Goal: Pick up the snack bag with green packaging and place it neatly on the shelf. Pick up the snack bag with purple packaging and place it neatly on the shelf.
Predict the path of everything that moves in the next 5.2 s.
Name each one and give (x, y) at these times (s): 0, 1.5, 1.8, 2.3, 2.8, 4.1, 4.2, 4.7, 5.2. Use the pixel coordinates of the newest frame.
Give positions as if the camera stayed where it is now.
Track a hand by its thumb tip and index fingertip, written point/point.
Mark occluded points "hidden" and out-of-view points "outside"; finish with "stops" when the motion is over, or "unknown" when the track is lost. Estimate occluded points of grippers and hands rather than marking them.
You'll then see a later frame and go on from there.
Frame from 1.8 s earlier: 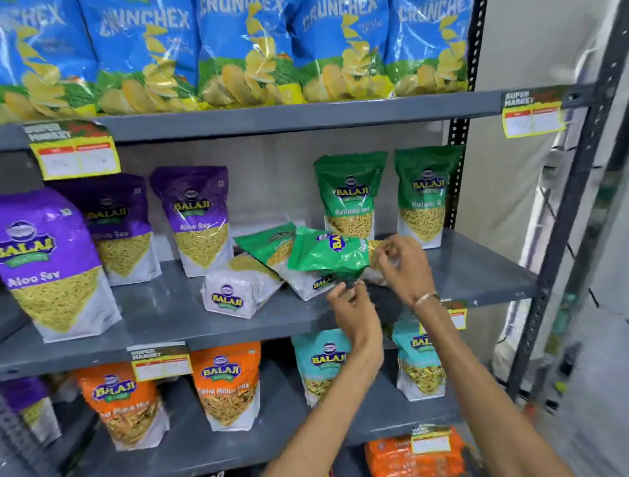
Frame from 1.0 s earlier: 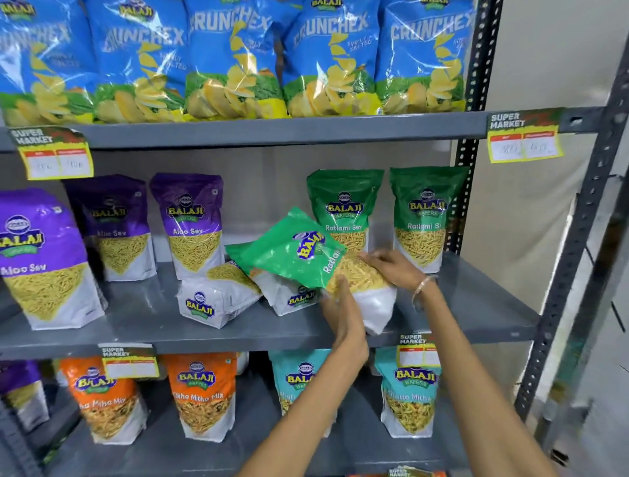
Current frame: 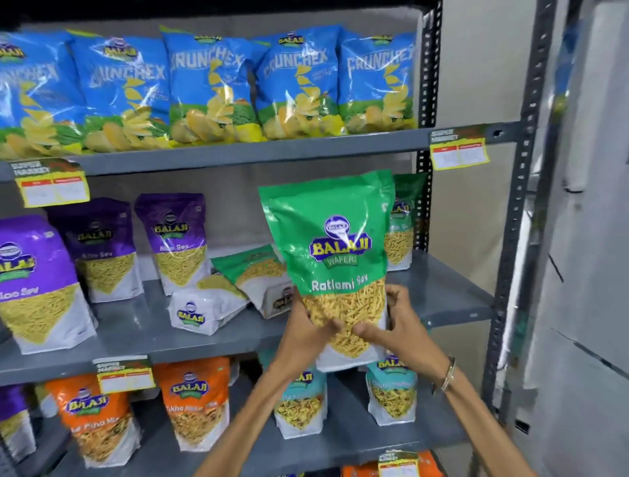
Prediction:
green Ratlami Sev snack bag: (337, 270) (428, 236) stops
green Ratlami Sev snack bag: (260, 278) (260, 278) (266, 277) (241, 267) (234, 233) (332, 244) stops
purple Aloo Sev snack bag: (207, 304) (207, 304) (207, 304) (207, 304) (207, 304) (207, 304) (207, 304) (213, 293) (127, 261)
left hand: (361, 312)/(328, 285) (263, 271)/(256, 288) (272, 274)/(271, 288) (239, 322)/(242, 312) (207, 335)/(207, 298) (250, 285)/(246, 272) (204, 274)/(202, 264) (192, 301)/(196, 301) (95, 307)/(105, 272)
right hand: (356, 326)/(376, 293) (275, 253)/(286, 271) (269, 261)/(291, 271) (245, 286)/(273, 259) (239, 297)/(277, 252) (298, 282)/(302, 293) (258, 284)/(268, 304) (222, 285)/(228, 287) (133, 281)/(161, 260)

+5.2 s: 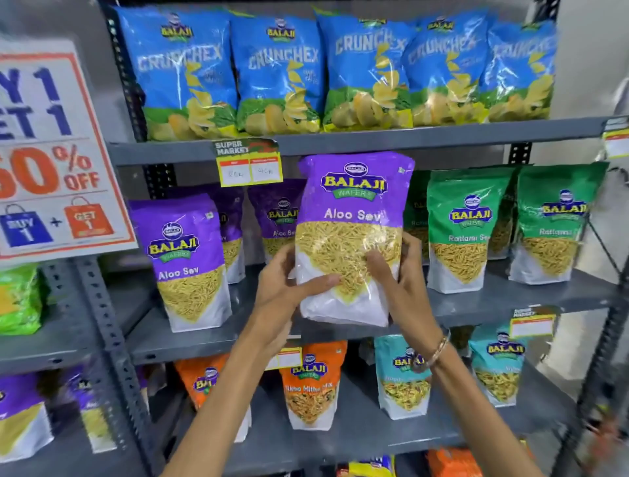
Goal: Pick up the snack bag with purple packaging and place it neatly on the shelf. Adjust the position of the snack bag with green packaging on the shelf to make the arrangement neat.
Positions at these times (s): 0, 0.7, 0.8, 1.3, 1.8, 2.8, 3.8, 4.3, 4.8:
purple Aloo Sev snack bag: (350, 239) (339, 254) (328, 270) (286, 252) (281, 254) (287, 253) stops
left hand: (335, 282)/(317, 250) (327, 331)/(296, 276) (322, 338)/(296, 288) (283, 297)/(266, 265) (274, 314)/(264, 282) (287, 301)/(271, 281) (246, 240)/(241, 240) (335, 282)/(337, 281) (463, 286)/(434, 259)
right hand: (373, 257)/(385, 239) (365, 299)/(373, 268) (352, 308)/(358, 278) (296, 278)/(307, 259) (286, 309)/(291, 281) (296, 286)/(306, 276) (324, 226)/(322, 227) (392, 279)/(388, 282) (474, 272)/(496, 256)

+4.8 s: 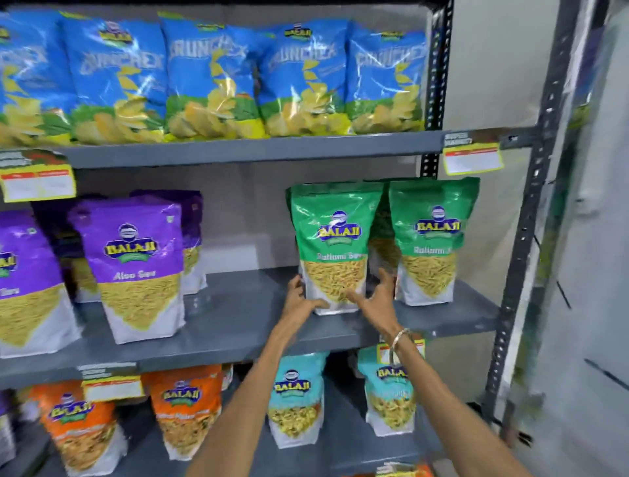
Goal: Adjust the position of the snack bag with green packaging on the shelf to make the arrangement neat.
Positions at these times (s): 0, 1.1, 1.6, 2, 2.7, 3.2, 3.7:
left hand: (330, 308)/(309, 278) (301, 251)/(300, 244) (297, 254)/(297, 250) (331, 277)/(330, 276) (436, 296)/(412, 272) (419, 271)/(398, 259) (398, 266)/(397, 263)
right hand: (341, 293)/(376, 275) (368, 249)/(366, 242) (369, 250)/(367, 245) (408, 276)/(404, 272) (448, 261)/(445, 254) (464, 255)/(447, 255) (459, 268)/(455, 265)

